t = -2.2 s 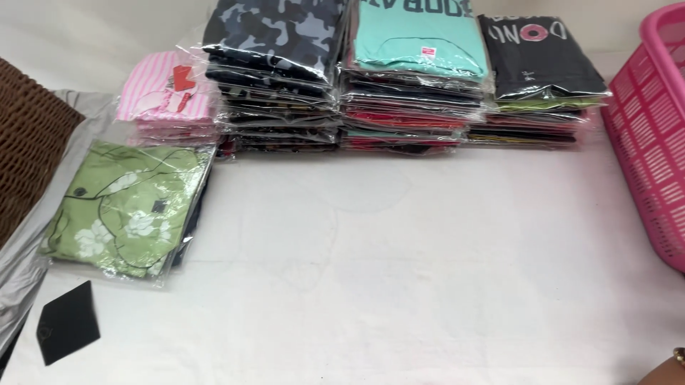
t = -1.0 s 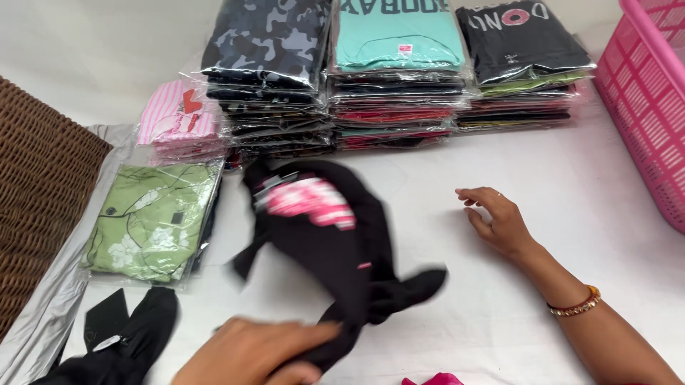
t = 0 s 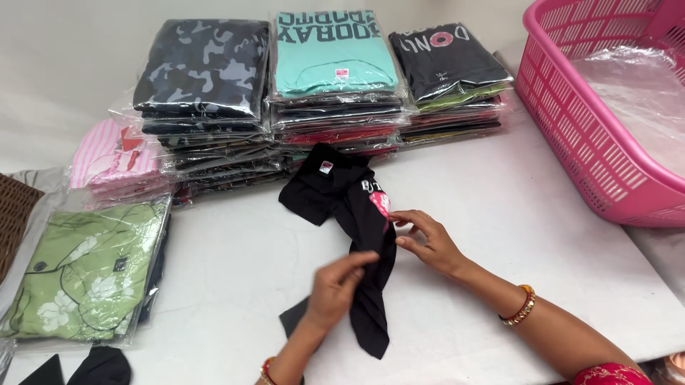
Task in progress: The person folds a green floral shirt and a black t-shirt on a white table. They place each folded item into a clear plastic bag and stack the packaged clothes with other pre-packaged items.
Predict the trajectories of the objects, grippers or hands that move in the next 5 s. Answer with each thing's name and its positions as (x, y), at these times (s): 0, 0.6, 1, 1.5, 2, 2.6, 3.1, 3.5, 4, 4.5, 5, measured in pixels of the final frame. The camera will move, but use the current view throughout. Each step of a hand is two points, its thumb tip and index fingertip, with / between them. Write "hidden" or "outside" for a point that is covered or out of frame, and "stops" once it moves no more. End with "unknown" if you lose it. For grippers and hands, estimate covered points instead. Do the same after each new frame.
black t-shirt with butterfly print: (359, 230) (361, 259) (357, 256) (327, 263) (256, 263) (287, 246) (400, 347) (350, 243) (344, 246) (342, 249) (346, 226)
left hand: (361, 270)/(372, 255) (331, 248)/(313, 221) (321, 251)/(315, 215) (268, 266)/(278, 255) (151, 313)/(171, 276) unknown
right hand: (394, 249)/(387, 218) (401, 257)/(379, 236) (391, 243)/(389, 241) (381, 312)/(380, 280) (408, 251)/(396, 232) (486, 199)/(489, 194) (666, 202)/outside (512, 139)/(511, 109) (495, 255)/(491, 237) (474, 298)/(470, 283) (493, 220)/(488, 210)

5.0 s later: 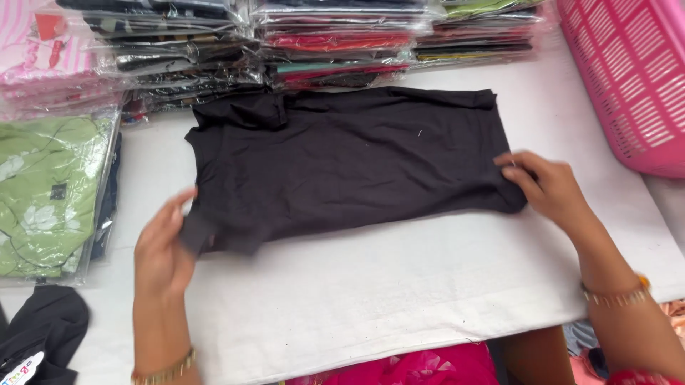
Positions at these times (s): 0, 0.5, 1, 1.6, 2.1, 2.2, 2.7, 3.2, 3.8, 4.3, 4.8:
black t-shirt with butterfly print: (348, 166) (348, 168) (346, 169) (350, 162) (352, 184) (348, 189) (349, 192) (366, 194) (371, 194) (371, 205) (371, 199)
left hand: (175, 214)/(192, 196) (199, 221)/(189, 200) (212, 233)/(193, 218) (197, 243)/(175, 245) (195, 288)/(178, 291) (194, 298)/(182, 296) (292, 258)/(288, 201) (255, 161)/(255, 119) (196, 138)/(203, 118) (186, 196)/(201, 172) (200, 182)/(209, 166)
right hand: (506, 172)/(502, 160) (508, 196)/(501, 166) (500, 201)/(505, 141) (512, 180)/(507, 150) (538, 221)/(534, 200) (542, 227)/(538, 209) (449, 237)/(436, 194) (451, 117)/(436, 88) (470, 97)/(468, 91) (511, 127)/(505, 122) (496, 113)/(486, 106)

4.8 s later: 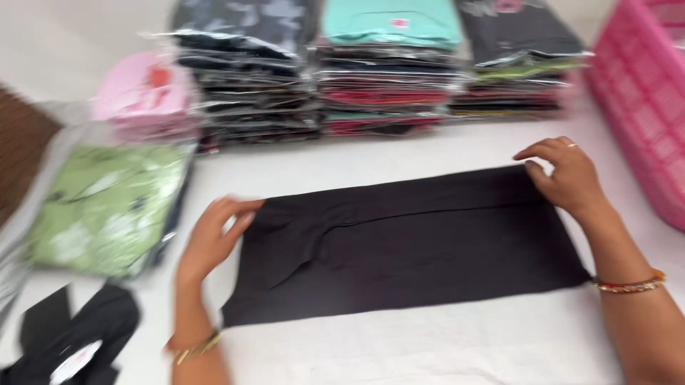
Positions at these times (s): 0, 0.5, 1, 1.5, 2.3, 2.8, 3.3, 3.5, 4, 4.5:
black t-shirt with butterfly print: (401, 244) (405, 242) (391, 233) (396, 230) (398, 219) (384, 226) (385, 224) (379, 228) (382, 227) (387, 225)
left hand: (251, 219)/(260, 206) (260, 212)/(250, 204) (317, 200)/(308, 170) (296, 216)/(292, 188) (284, 202)/(262, 176) (311, 213)/(301, 182) (304, 210)/(294, 183) stops
right hand: (525, 169)/(515, 162) (514, 170)/(520, 161) (455, 186)/(459, 149) (483, 197)/(481, 163) (487, 184)/(491, 150) (494, 182)/(496, 153) (517, 169)/(519, 143) (513, 179)/(512, 147) (506, 178)/(517, 145) (505, 176)/(514, 145)

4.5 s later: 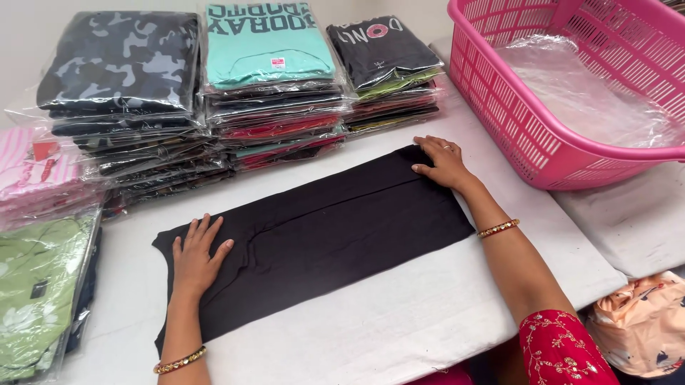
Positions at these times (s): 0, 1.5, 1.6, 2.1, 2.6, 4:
black t-shirt with butterfly print: (319, 235) (311, 236) (310, 233) (307, 237) (307, 244) (295, 248)
left hand: (231, 241)/(221, 218) (231, 245)/(221, 221) (231, 243)/(221, 220) (250, 244)/(238, 213) (427, 226)/(423, 186) (430, 278)/(410, 230)
right hand: (414, 168)/(415, 139) (429, 185)/(417, 166) (431, 179)/(423, 169) (434, 160)/(429, 149) (416, 175)/(418, 157) (403, 160)/(396, 146)

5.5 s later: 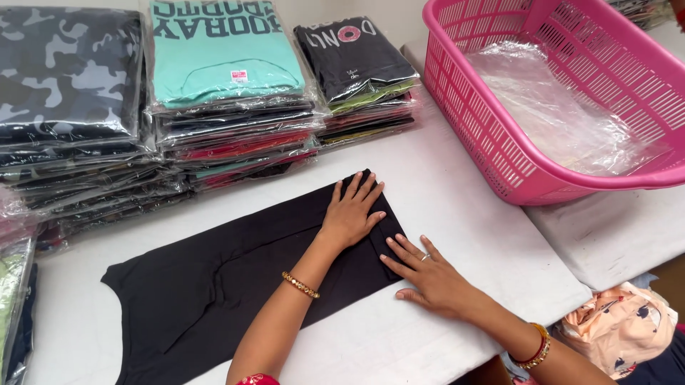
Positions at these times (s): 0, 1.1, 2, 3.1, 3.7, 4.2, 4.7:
black t-shirt with butterfly print: (257, 273) (234, 286) (221, 290) (211, 296) (178, 306) (225, 275) (255, 239)
left hand: (383, 214)/(381, 185) (239, 208)/(247, 202) (215, 330)/(183, 300) (146, 372)/(117, 350) (135, 367)/(93, 341) (118, 294)/(62, 236) (221, 339)/(235, 293)
right hand: (395, 295)/(383, 258) (295, 306)/(274, 281) (202, 235)/(178, 243) (136, 272)/(131, 259) (121, 243)/(118, 227) (282, 176)/(268, 146) (353, 257)/(348, 255)

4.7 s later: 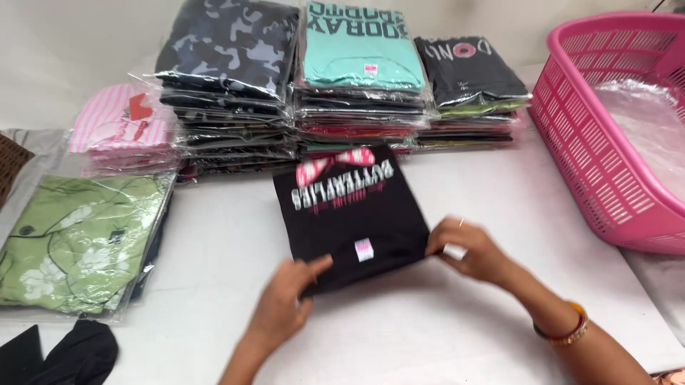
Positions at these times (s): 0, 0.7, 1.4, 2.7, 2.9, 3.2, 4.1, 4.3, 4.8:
black t-shirt with butterfly print: (351, 216) (354, 256) (356, 256) (351, 259) (351, 253) (351, 251) (357, 245) (350, 243) (358, 252)
left hand: (304, 297)/(327, 257) (344, 230)/(335, 197) (294, 207)/(289, 192) (330, 342)/(336, 295) (319, 335)/(340, 297) (324, 344)/(335, 298) (300, 210)/(287, 200) (294, 243)/(271, 217) (328, 291)/(299, 265)
right hand: (436, 257)/(433, 252) (361, 219)/(355, 189) (375, 197)/(380, 173) (417, 313)/(396, 280) (430, 298)/(406, 281) (421, 302)/(405, 284) (372, 199)/(374, 178) (386, 216)/(381, 175) (395, 262)/(387, 223)

